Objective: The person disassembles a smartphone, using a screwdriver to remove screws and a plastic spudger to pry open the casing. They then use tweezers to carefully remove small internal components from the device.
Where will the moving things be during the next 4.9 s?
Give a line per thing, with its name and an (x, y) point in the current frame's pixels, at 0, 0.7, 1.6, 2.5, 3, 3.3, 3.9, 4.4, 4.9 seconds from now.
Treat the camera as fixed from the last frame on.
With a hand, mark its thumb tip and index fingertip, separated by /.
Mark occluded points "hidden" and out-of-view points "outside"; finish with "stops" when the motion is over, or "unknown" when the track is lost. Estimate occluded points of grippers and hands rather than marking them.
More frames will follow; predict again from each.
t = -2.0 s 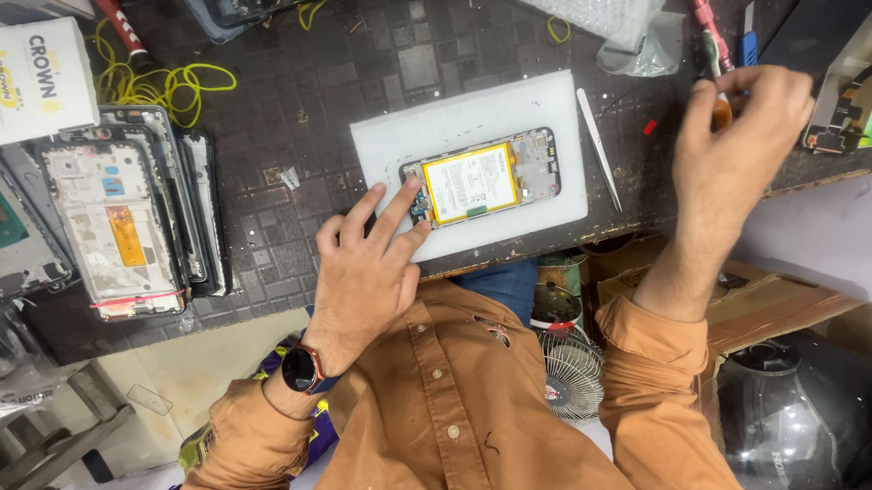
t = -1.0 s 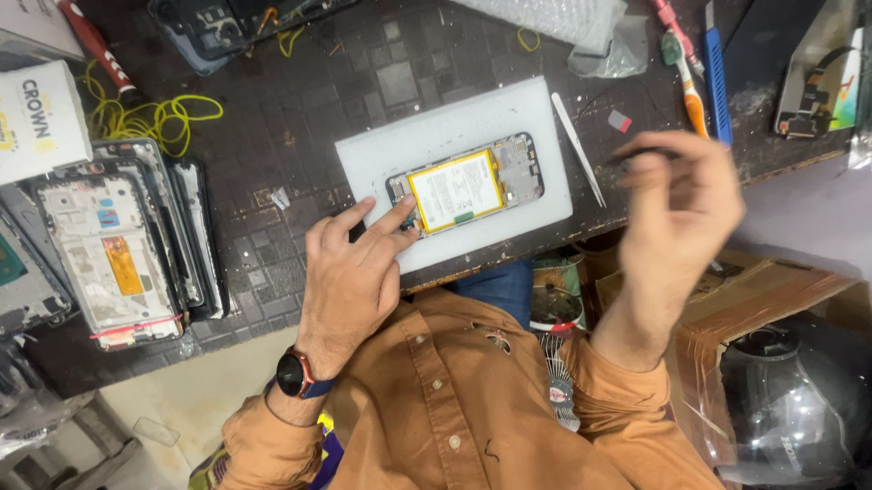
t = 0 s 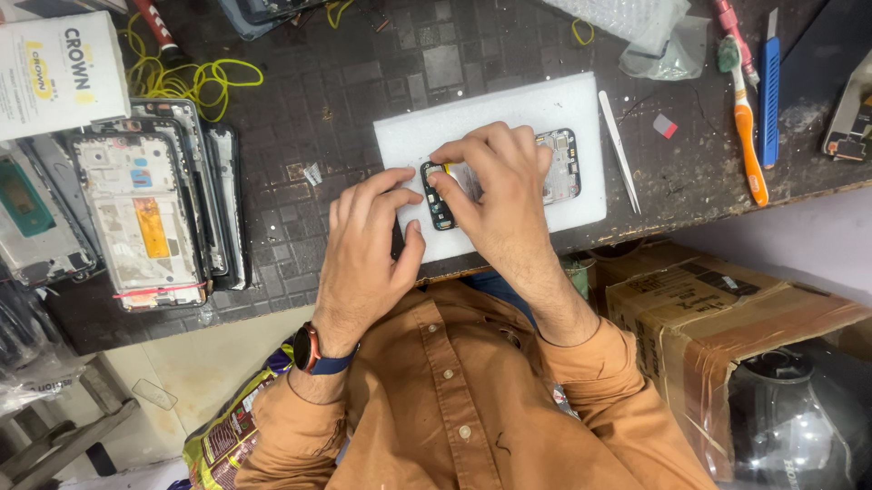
opened smartphone with yellow-edged battery: (500, 180) (500, 180) (517, 177) (515, 189) (508, 184) (501, 184) (502, 185) (499, 184) (496, 181)
small black phone speaker cover: (436, 188) (434, 181) (443, 194) (446, 218) (442, 214) (438, 215) (439, 213) (435, 208) (430, 206)
left hand: (412, 226)/(414, 193) (415, 228)/(423, 175) (443, 188)/(436, 152) (453, 210)/(437, 180) (444, 196)/(447, 172) (439, 191)/(441, 166) (432, 187)/(435, 165) (446, 215)/(430, 163) (443, 212)/(426, 162)
right hand: (430, 177)/(436, 159) (440, 213)/(436, 162) (435, 227)/(462, 175) (439, 228)/(483, 194) (435, 233)/(485, 194) (448, 240)/(456, 231) (447, 236)/(457, 233) stops

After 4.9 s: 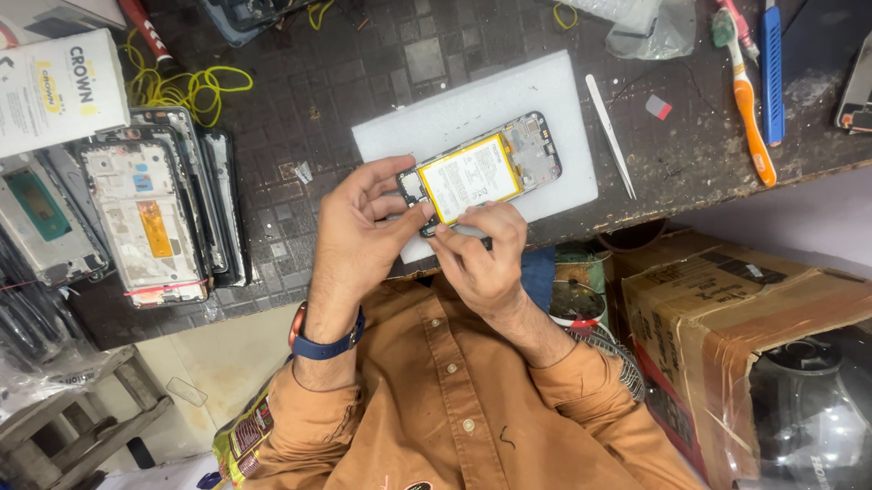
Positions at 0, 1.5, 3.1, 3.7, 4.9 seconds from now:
pink precision screwdriver: (737, 20) (737, 20) hidden (822, 43) (600, 183)
left hand: (428, 209)/(411, 161) (425, 188)/(408, 152) (427, 178)/(423, 150) (424, 178)/(420, 150) (411, 227)/(351, 178)

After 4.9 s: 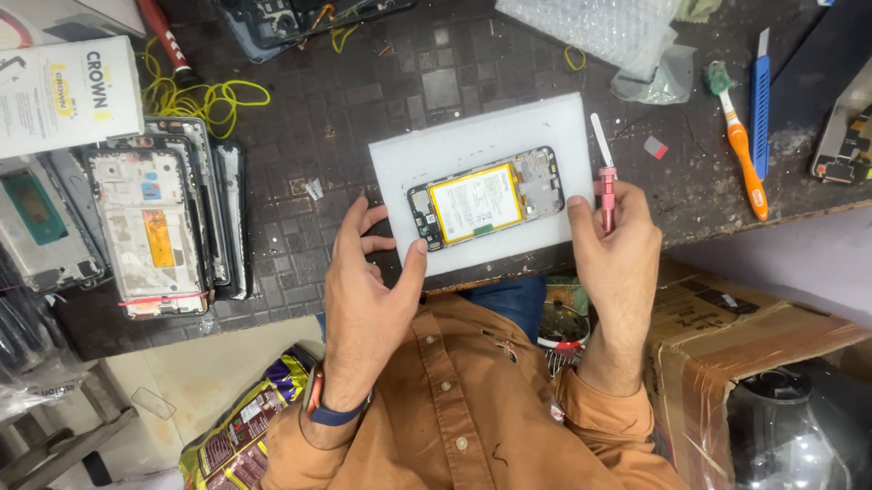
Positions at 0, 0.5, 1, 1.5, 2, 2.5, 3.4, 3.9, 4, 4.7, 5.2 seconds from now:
opened smartphone with yellow-edged battery: (486, 199) (475, 229) (578, 305) (606, 340) (576, 321) (485, 207) (482, 197) (482, 197) (482, 197) (483, 195) (510, 199)
white foam pad: (484, 186) (476, 211) (585, 289) (613, 324) (582, 304) (483, 192) (475, 183) (475, 183) (475, 183) (480, 181) (514, 186)
pink precision screwdriver: (608, 211) (593, 203) (699, 287) (721, 325) (689, 299) (607, 176) (613, 174) (621, 182) (620, 183) (604, 175) (621, 179)
small black phone speaker cover: (425, 218) (416, 252) (509, 317) (541, 347) (512, 332) (426, 233) (421, 222) (421, 222) (421, 222) (421, 220) (445, 217)
left hand: (421, 246)/(361, 194) (430, 231)/(380, 220) (515, 299)/(484, 260) (548, 331)/(517, 286) (520, 311)/(498, 271) (408, 215)/(391, 180) (351, 203)/(336, 178) (303, 223)/(285, 211) (298, 224)/(278, 222) (279, 257)/(258, 252) (386, 257)/(375, 231)
right hand: (577, 198)/(600, 192) (562, 193)/(577, 217) (683, 294)/(671, 286) (709, 332)/(694, 318) (675, 308)/(666, 289) (581, 175)/(596, 194) (590, 162)/(602, 179) (604, 162)/(611, 184) (605, 164)/(612, 184) (572, 175)/(596, 167) (589, 182)/(607, 190)

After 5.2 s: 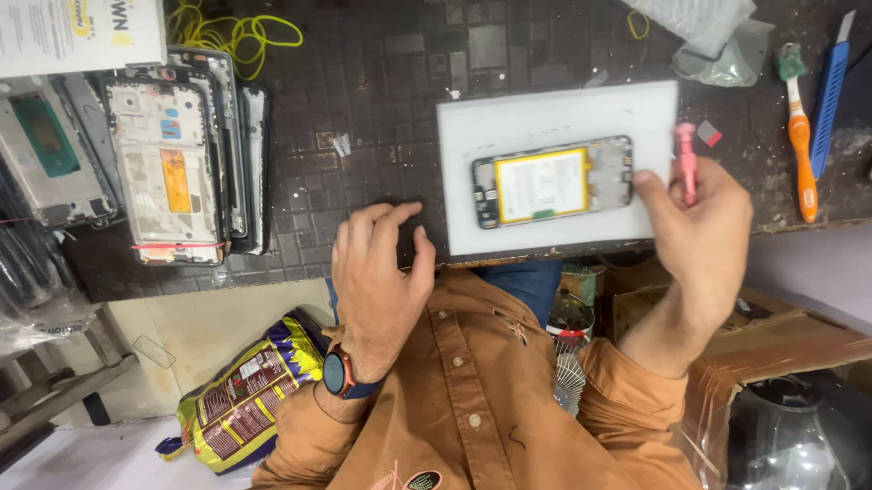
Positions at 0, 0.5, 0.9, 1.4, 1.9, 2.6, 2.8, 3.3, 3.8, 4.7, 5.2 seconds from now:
opened smartphone with yellow-edged battery: (552, 182) (539, 178) (524, 178) (503, 179) stops
white foam pad: (557, 169) (547, 163) (531, 167) (497, 171) (503, 157) stops
pink precision screwdriver: (688, 173) (675, 176) (660, 183) (637, 183) (678, 158) (667, 174) (664, 170) (669, 162) (668, 164) (663, 162) (649, 159)
small black phone speaker cover: (485, 193) (473, 184) (461, 187) (441, 200) stops
left hand: (420, 229)/(412, 201) (416, 155)/(410, 148) (402, 150)/(385, 154) (427, 157)/(424, 150) (580, 132)/(560, 109) (581, 142)/(565, 119) (580, 146)/(563, 123) (585, 150)/(567, 130) (581, 153)/(565, 127) (581, 185)/(592, 108) (424, 174)/(416, 161)
right hand: (643, 173)/(660, 184) (631, 175)/(652, 191) (618, 181)/(640, 186) (620, 183)/(634, 167) (664, 178)/(658, 156) (656, 173)/(676, 159) (652, 172)/(673, 159) (653, 168)/(670, 152) (655, 170)/(670, 154) (653, 168)/(667, 153) (628, 152)/(719, 137)

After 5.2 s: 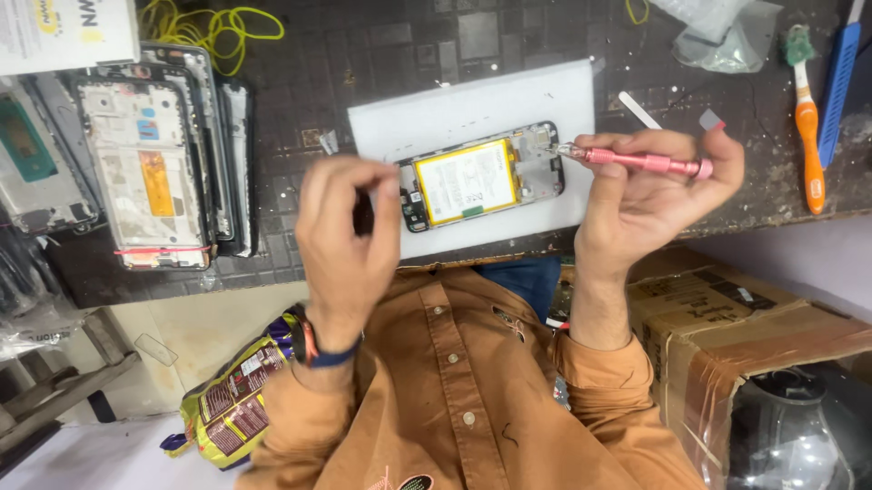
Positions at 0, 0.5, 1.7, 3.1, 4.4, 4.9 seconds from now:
pink precision screwdriver: (634, 159) (516, 167) (506, 166) hidden hidden hidden
left hand: (397, 178)/(388, 165) (405, 215)/(393, 185) (409, 220)/(421, 198) (406, 217)/(408, 204) (405, 217)/(415, 196) (403, 216)/(413, 195)
right hand: (611, 152)/(706, 137) (499, 175)/(559, 137) (486, 173)/(535, 142) (397, 207)/(423, 178) (426, 176)/(446, 148) (435, 186)/(431, 159)

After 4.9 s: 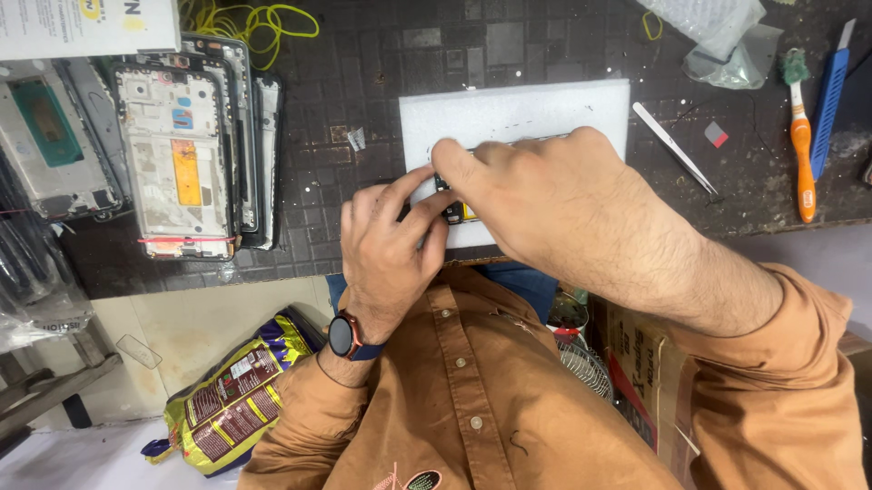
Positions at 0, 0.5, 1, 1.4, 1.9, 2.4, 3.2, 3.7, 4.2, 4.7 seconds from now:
pink precision screwdriver: hidden hidden hidden hidden (599, 141) (690, 123) (636, 135) (649, 134) stops
blue utility knife: (828, 105) (828, 105) (828, 105) (828, 105) (828, 105) (828, 105) (828, 105) (828, 105) (828, 105) outside
left hand: (435, 216)/(448, 196) (436, 216)/(449, 196) (436, 213)/(449, 192) (442, 217)/(442, 197) (435, 218)/(456, 196) (462, 239)/(476, 229) (566, 388)/(561, 382) (558, 356)/(553, 350) (557, 340)/(548, 333) (546, 331)/(541, 324)
right hand: (481, 185)/(482, 158) (473, 177)/(522, 154) (483, 186)/(506, 167) (478, 204)/(481, 191) (635, 152)/(650, 147) (700, 146)/(719, 157) (662, 156)/(680, 160) (728, 158)/(736, 165) (827, 158)/(853, 150) outside

